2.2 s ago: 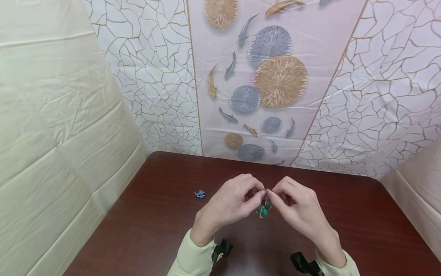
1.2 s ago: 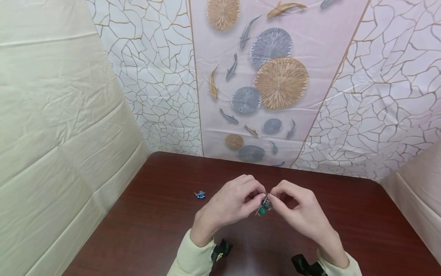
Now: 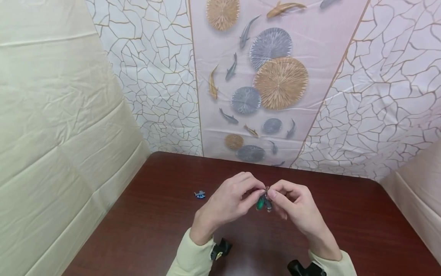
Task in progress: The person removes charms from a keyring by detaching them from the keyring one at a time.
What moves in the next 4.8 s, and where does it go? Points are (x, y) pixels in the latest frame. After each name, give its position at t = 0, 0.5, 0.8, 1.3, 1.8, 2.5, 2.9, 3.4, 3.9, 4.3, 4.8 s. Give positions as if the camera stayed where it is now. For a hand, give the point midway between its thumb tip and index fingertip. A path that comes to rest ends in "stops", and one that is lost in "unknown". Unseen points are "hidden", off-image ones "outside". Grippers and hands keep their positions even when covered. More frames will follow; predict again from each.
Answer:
small gray-green charm: hidden hidden (245, 198) (227, 190) (225, 194) (222, 200) (221, 200) (218, 198) stops
bright green charm: (260, 204) (264, 201) (266, 198) stops
left hand: (268, 191) (264, 191) (254, 187) (235, 181) (232, 186) (229, 191) (229, 187) (226, 176) (232, 172) (243, 176) (264, 190)
right hand: (273, 195) (276, 191) (277, 188) (275, 188) (276, 188) (276, 188) (276, 187) (275, 186) (275, 186) (278, 186) (279, 186)

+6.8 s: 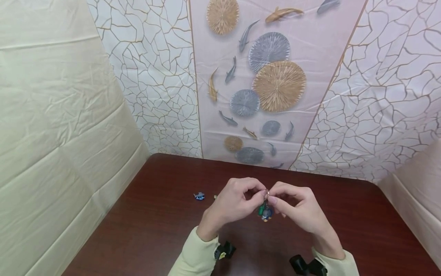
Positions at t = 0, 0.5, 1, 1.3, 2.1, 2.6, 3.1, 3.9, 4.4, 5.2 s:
metal keyring with key: (266, 196) (267, 199) (274, 191) (276, 191) (273, 188) (275, 187) (278, 188) (270, 195) (267, 194) (267, 192)
dark blue charm: (267, 213) (270, 210) (273, 206) (277, 205) (266, 200) (259, 196) (258, 195) (256, 193) (253, 190) (252, 188)
bright green charm: (262, 209) (262, 215) hidden hidden hidden hidden (271, 201) (264, 213) (265, 211) (264, 206)
left hand: (270, 194) (269, 198) (274, 200) (278, 200) (269, 198) (271, 192) (277, 191) (273, 194) (269, 191) (268, 188)
right hand: (274, 199) (274, 201) (280, 191) (282, 190) (280, 190) (284, 188) (287, 190) (277, 195) stops

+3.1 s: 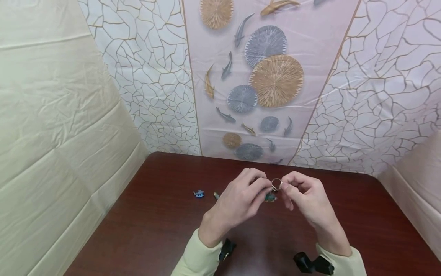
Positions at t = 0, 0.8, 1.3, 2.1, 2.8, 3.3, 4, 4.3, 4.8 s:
metal keyring with key: (276, 185) (268, 192) (265, 191) stops
dark blue charm: (256, 193) (254, 191) (250, 188) (249, 186) stops
bright green charm: (269, 198) (262, 210) (263, 208) (262, 203) (258, 203) (262, 202) (263, 199) (261, 199) (264, 204)
left hand: (275, 188) (271, 191) (267, 188) (266, 186) stops
right hand: (285, 187) (275, 192) stops

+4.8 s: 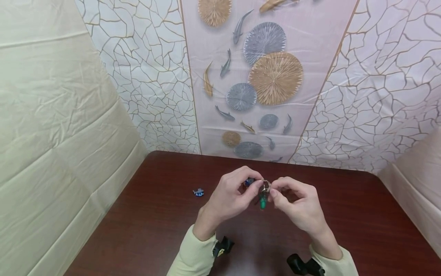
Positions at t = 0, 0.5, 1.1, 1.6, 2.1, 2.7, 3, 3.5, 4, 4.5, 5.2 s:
dark blue charm: (249, 182) (246, 180) (244, 182) (238, 185) (236, 193) (237, 199) (235, 199) (234, 199) (234, 199) (234, 199) hidden
left hand: (266, 182) (261, 180) (249, 176) (243, 178) (241, 187) (241, 192) (240, 190) (239, 181) (242, 177) (248, 178) (270, 192)

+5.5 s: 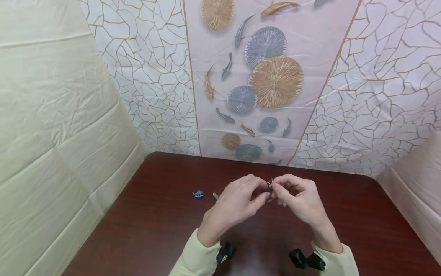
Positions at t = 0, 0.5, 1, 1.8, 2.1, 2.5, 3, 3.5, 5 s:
bright green charm: (267, 197) (266, 198) (263, 196) (258, 193) (257, 193) (256, 193) (254, 193) hidden (256, 197)

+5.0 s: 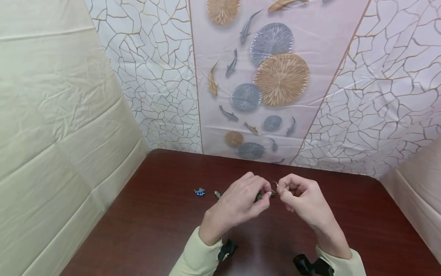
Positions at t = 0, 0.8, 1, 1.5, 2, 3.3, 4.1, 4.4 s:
metal keyring with key: (274, 188) (271, 191) (270, 191) (269, 190) (270, 188) (276, 186) (290, 196) (296, 206)
bright green charm: (260, 196) (255, 193) (254, 192) (251, 189) hidden (258, 192) (256, 194) (256, 202)
left hand: (271, 192) (272, 191) (271, 190) (267, 187) (268, 189) (265, 184) (262, 185) (263, 192)
right hand: (283, 190) (278, 194) (278, 195) (279, 196) (280, 193) (284, 188) (297, 197) (304, 207)

